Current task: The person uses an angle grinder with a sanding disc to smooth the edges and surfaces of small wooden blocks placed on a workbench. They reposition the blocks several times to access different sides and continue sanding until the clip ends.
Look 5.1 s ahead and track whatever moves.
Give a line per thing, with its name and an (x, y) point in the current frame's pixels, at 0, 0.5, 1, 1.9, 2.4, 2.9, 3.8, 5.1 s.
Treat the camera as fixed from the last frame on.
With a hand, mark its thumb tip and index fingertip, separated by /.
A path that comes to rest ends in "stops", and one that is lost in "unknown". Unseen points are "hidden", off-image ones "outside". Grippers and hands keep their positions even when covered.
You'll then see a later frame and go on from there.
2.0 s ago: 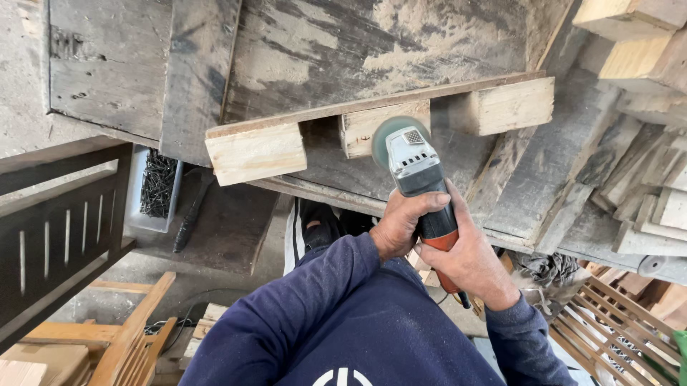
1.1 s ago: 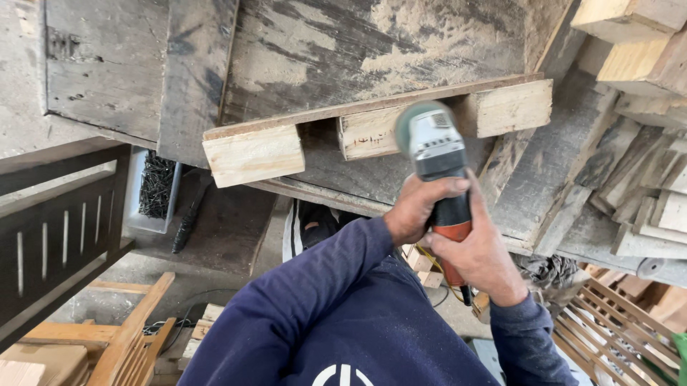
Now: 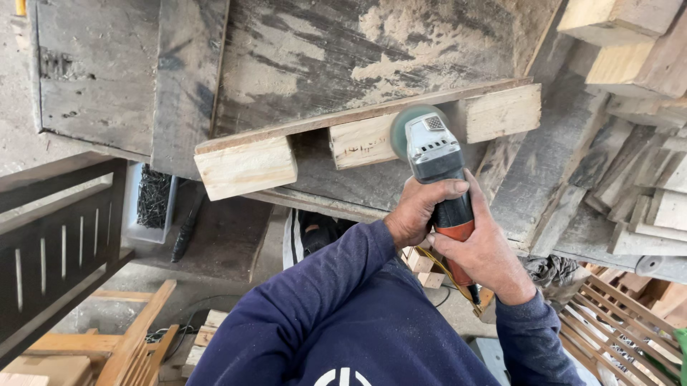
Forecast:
orange and black angle grinder: (440, 174) (446, 169) (374, 190) (372, 204) (388, 194) (418, 189) (446, 184) (432, 182)
left hand: (459, 188)/(461, 178) (466, 188)/(467, 178) (397, 203)/(398, 191) (393, 209)/(392, 197) (408, 207)/(412, 198) (436, 201)/(437, 191) (472, 196)/(469, 188) (451, 197)/(454, 191)
right hand: (433, 238)/(472, 171) (433, 238)/(474, 167) (381, 259)/(397, 183) (380, 266)/(396, 187) (392, 264)/(412, 194) (415, 254)/(435, 192) (443, 250)/(461, 190) (429, 251)/(453, 188)

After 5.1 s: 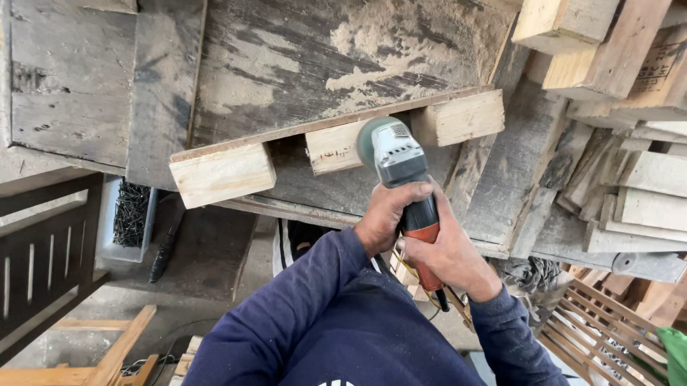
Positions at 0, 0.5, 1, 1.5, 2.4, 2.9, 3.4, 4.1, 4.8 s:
orange and black angle grinder: (407, 179) (355, 220) (386, 214) (416, 200) (415, 195) (377, 211) (362, 204) (351, 209) (372, 210)
left hand: (425, 192)/(428, 188) (372, 230)/(372, 214) (404, 225)/(402, 208) (438, 211)/(434, 197) (435, 209)/(432, 198) (396, 218)/(397, 205) (381, 221)/(384, 212) (370, 224)/(373, 213) (389, 222)/(390, 210)
right hand: (407, 246)/(428, 184) (365, 282)/(381, 208) (389, 274)/(410, 207) (413, 258)/(438, 196) (413, 260)/(427, 205) (380, 273)/(404, 205) (368, 275)/(389, 207) (357, 279)/(380, 208) (374, 274)/(396, 207)

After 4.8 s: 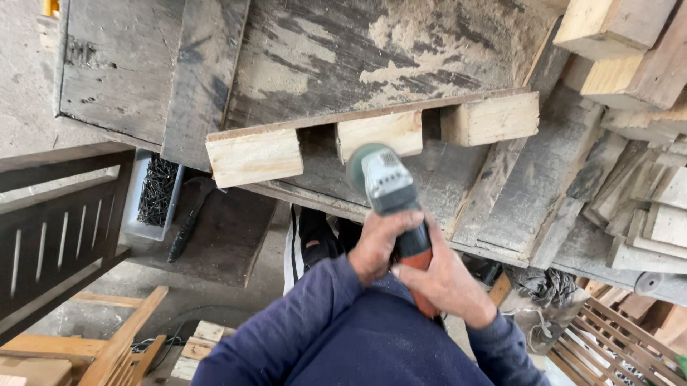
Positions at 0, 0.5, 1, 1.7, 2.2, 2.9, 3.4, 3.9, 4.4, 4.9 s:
orange and black angle grinder: (397, 205) (378, 206) (371, 180) (389, 217) (437, 202) (444, 189) (514, 190) (511, 190) (537, 185) (558, 180)
left hand: (416, 217)/(416, 206) (396, 221)/(397, 210) (389, 188)/(391, 181) (409, 230)/(408, 216) (456, 210)/(454, 201) (463, 200)/(460, 194) (532, 203)/(527, 198) (535, 201)/(528, 193) (561, 198)/(553, 191) (579, 194)/(571, 191)
right hand: (396, 269)/(420, 204) (382, 275)/(404, 208) (379, 250)/(394, 177) (402, 286)/(415, 212) (439, 265)/(457, 201) (427, 246)/(466, 193) (497, 245)/(536, 195) (505, 248)/(536, 191) (521, 238)/(557, 191) (537, 229)/(566, 189)

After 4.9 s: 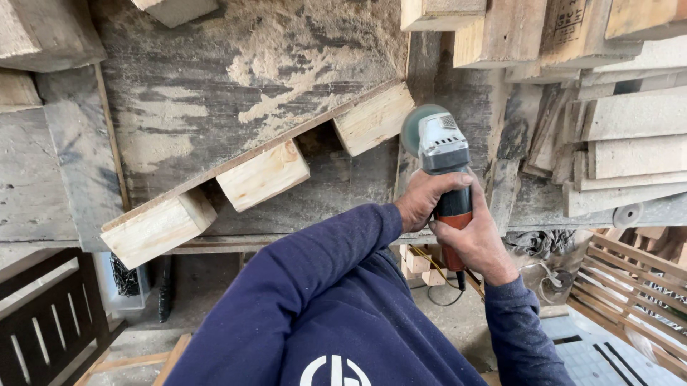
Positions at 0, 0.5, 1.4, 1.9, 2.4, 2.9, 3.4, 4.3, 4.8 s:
orange and black angle grinder: (447, 168) (397, 196) (432, 175) (457, 164) (395, 159) (381, 176) (374, 163) (404, 171) (408, 166)
left hand: (465, 179)/(467, 173) (416, 203)/(414, 190) (452, 182)/(448, 169) (476, 173)/(477, 165) (416, 164)/(415, 157) (401, 181)/(399, 173) (395, 174)/(398, 167) (424, 179)/(423, 172) (427, 168)/(425, 161)
right hand: (434, 225)/(461, 173) (403, 251)/(422, 185) (432, 227)/(455, 167) (449, 217)/(483, 160) (400, 224)/(425, 160) (387, 237)/(404, 169) (387, 231)/(405, 165) (406, 234)/(430, 164) (407, 222)/(429, 153)

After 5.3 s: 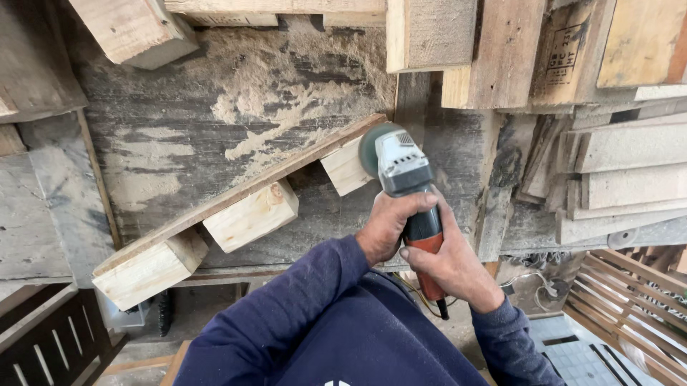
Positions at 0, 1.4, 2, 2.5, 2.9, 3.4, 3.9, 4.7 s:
orange and black angle grinder: (409, 187) (423, 219) (403, 212) (393, 231) (418, 219) (420, 226) (433, 199) (403, 224)
left hand: (430, 207)/(431, 198) (446, 224)/(443, 214) (425, 230)/(423, 218) (412, 235)/(413, 223) (438, 231)/(439, 225) (444, 233)/(442, 221) (456, 214)/(452, 211) (421, 239)/(422, 229)
right hand: (409, 257)/(439, 197) (419, 275)/(444, 209) (405, 281)/(429, 211) (394, 287)/(417, 221) (414, 280)/(438, 220) (414, 281)/(445, 221) (429, 265)/(443, 226) (399, 289)/(429, 224)

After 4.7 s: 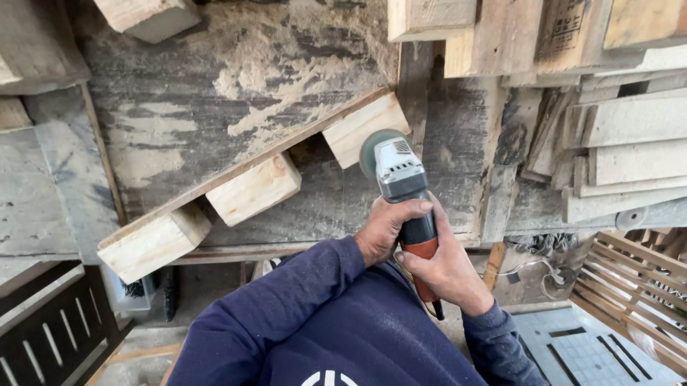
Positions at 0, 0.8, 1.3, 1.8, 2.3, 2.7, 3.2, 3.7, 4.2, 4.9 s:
orange and black angle grinder: (406, 193) (433, 195) (390, 214) (369, 197) (361, 207) (392, 205) (415, 191) (450, 175) (388, 206) (434, 184)
left hand: (424, 206)/(425, 198) (449, 212)/(454, 200) (409, 228)/(409, 215) (383, 208)/(390, 201) (377, 219)/(382, 209) (410, 218)/(410, 203) (433, 205)/(434, 193) (466, 192)/(468, 183) (409, 219)/(409, 206) (451, 196)/(451, 183)
right hand: (401, 257)/(432, 193) (415, 254)/(445, 208) (385, 278)/(408, 218) (367, 266)/(397, 200) (362, 271)/(388, 203) (392, 266)/(416, 203) (408, 249)/(440, 190) (432, 234)/(471, 185) (391, 266)/(416, 200) (424, 239)/(457, 181)

